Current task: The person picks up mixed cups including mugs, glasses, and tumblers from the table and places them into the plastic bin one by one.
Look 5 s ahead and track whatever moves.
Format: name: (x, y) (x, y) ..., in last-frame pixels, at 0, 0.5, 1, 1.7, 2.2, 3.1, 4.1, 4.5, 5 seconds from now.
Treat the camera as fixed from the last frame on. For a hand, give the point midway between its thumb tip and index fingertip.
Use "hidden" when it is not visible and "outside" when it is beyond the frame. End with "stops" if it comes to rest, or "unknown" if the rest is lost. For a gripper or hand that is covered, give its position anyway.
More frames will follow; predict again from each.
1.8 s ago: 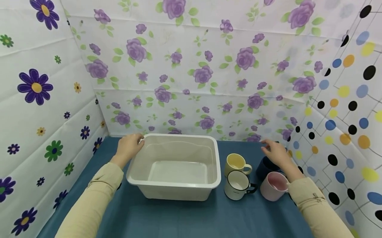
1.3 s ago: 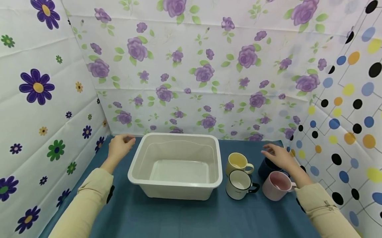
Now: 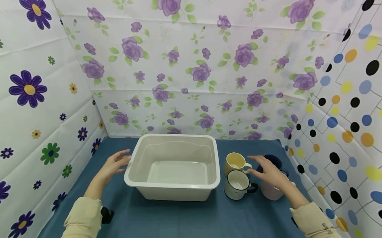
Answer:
right hand: (244, 162) (235, 169) (230, 175) (228, 177) (228, 178) (228, 180) (227, 177) (226, 177) (230, 174)

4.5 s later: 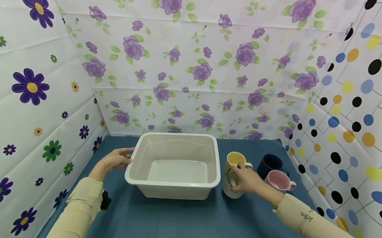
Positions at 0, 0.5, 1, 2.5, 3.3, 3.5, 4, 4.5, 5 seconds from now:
white mug with black rim and handle: (233, 183) (237, 181) (238, 172) (224, 159) (203, 163) (200, 165) (189, 166) (184, 167) (178, 166)
right hand: (227, 176) (230, 173) (230, 164) (212, 151) (193, 157) (189, 158) (178, 159) (173, 161) (167, 159)

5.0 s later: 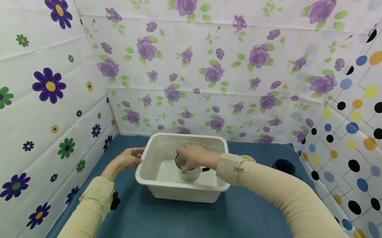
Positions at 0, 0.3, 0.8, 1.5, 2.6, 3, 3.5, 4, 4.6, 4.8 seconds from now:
white mug with black rim and handle: (189, 167) (182, 165) (175, 164) (168, 161) stops
right hand: (178, 161) (173, 158) (166, 157) (160, 154) (160, 158) (161, 157) (167, 155) (169, 156) (173, 160) (176, 165)

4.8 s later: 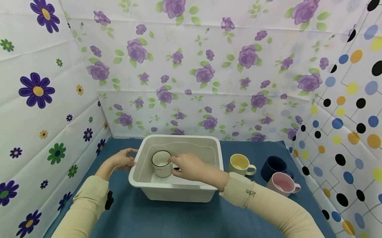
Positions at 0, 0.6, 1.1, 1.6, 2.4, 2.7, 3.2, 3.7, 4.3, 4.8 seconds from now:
right hand: (168, 166) (203, 173) (238, 168) (260, 167) (273, 175) (272, 179) (271, 179) (270, 182) (270, 186) (271, 187)

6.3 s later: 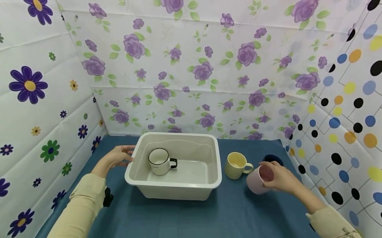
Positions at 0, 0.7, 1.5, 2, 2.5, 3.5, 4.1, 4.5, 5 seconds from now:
pink mug: (260, 180) (246, 176) (242, 164) (237, 158) (227, 152) (206, 146) (194, 147) (189, 146) (187, 150)
right hand: (256, 172) (246, 167) (241, 154) (233, 149) (222, 145) (198, 140) (184, 141) (180, 141) (178, 145)

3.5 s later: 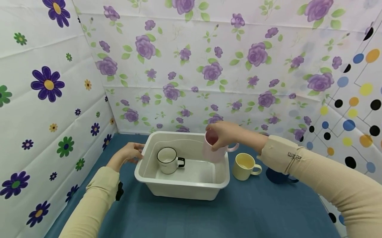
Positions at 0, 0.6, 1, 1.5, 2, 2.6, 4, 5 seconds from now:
pink mug: (215, 146) (203, 147) (198, 146) (195, 150) (195, 154) (194, 160) (195, 164) (195, 164)
right hand: (206, 140) (193, 140) (188, 140) (187, 144) (188, 150) (186, 153) (187, 157) (185, 157)

